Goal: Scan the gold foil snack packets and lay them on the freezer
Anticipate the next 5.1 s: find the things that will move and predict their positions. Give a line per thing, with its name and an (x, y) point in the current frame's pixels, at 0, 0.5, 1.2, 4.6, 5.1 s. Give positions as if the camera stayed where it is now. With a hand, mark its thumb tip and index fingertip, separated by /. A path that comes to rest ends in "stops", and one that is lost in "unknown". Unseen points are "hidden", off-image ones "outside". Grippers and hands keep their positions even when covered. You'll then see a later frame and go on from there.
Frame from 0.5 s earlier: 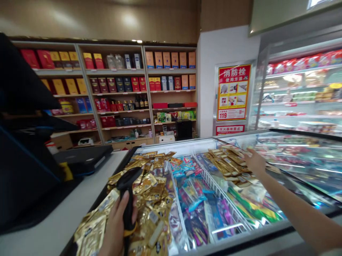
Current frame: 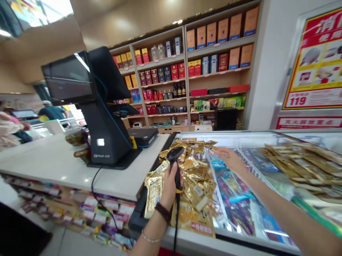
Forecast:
black handheld barcode scanner: (175, 164) (177, 165) (181, 166) (185, 169) (186, 170)
gold foil snack packet: hidden (192, 166) (212, 152) hidden hidden
gold foil snack packet: hidden hidden hidden (211, 166) (223, 170)
left hand: (178, 161)/(179, 165) (179, 161)/(183, 163) (185, 163)/(186, 167) (189, 167)/(191, 170) (190, 168)/(191, 171)
right hand: (216, 152)/(214, 150) (196, 167)/(193, 163) (217, 155)/(215, 155) (210, 170)/(214, 158) (223, 165)/(229, 168)

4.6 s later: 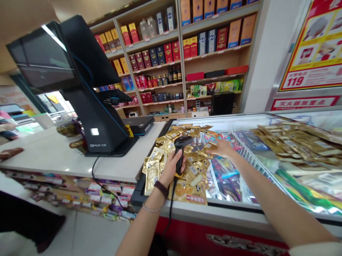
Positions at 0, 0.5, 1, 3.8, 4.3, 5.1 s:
black handheld barcode scanner: (180, 151) (181, 152) (182, 150) (176, 149) (172, 148) (179, 150)
gold foil snack packet: (206, 149) (217, 151) hidden hidden hidden hidden
left hand: (184, 149)/(186, 152) (185, 150)/(187, 153) (186, 150)/(188, 153) (179, 146)/(179, 151) (174, 144)/(176, 149) (183, 148)/(184, 153)
right hand: (205, 152)/(209, 141) (218, 147)/(223, 149) unknown

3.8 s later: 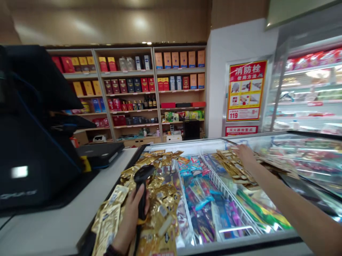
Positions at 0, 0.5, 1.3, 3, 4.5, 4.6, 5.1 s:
left hand: (145, 184)/(147, 188) (139, 183)/(143, 186) (149, 186)/(152, 190) (151, 188)/(151, 195) (142, 183)/(144, 189) stops
right hand: (232, 143)/(235, 144) (159, 182)/(157, 180) (173, 178)/(173, 168) unknown

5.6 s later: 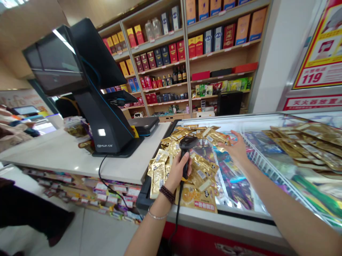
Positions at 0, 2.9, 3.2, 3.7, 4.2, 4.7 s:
gold foil snack packet: hidden hidden (204, 153) (213, 148) (214, 141) (215, 135)
left hand: (191, 151)/(190, 157) (185, 148)/(185, 158) (183, 147)/(185, 151) (183, 148)/(185, 151) (188, 151)/(189, 155) (190, 151)/(191, 156)
right hand: (216, 143)/(227, 131) (294, 130)/(291, 128) (208, 154)/(208, 149) (214, 152)/(213, 145) unknown

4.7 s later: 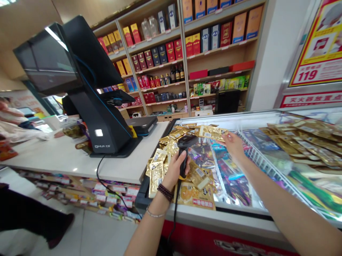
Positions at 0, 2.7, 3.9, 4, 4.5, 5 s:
black handheld barcode scanner: (184, 151) (177, 149) (190, 152) (194, 150) (193, 149) (191, 149)
left hand: (188, 150)/(189, 155) (179, 145)/(181, 151) (194, 149)/(194, 154) (198, 148)/(198, 154) (196, 147)/(198, 153) (194, 147)/(196, 153)
right hand: (219, 134)/(219, 134) (265, 122)/(264, 118) (221, 136)/(223, 135) (221, 136)/(222, 135) (215, 140)/(217, 137) (216, 139)/(217, 136)

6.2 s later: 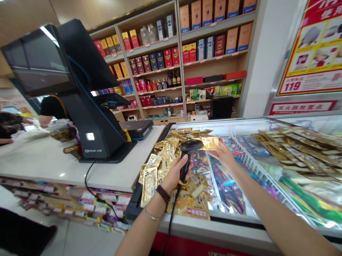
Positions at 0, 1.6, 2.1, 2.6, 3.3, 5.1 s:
black handheld barcode scanner: (187, 156) (175, 152) (178, 153) (189, 155) (189, 156) (180, 154)
gold foil snack packet: hidden hidden (216, 138) (213, 142) (205, 143) hidden
left hand: (189, 155)/(192, 161) (176, 148)/(179, 155) (181, 149)/(181, 159) (192, 153)/(192, 161) (193, 156)/(194, 161) (183, 152)/(182, 159)

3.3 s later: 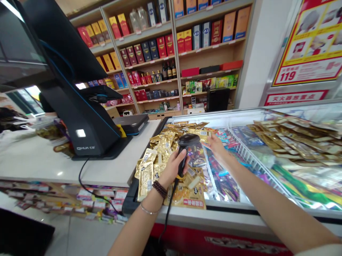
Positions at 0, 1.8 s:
black handheld barcode scanner: (184, 149) (175, 147)
left hand: (188, 149)/(190, 154) (179, 145)/(177, 152)

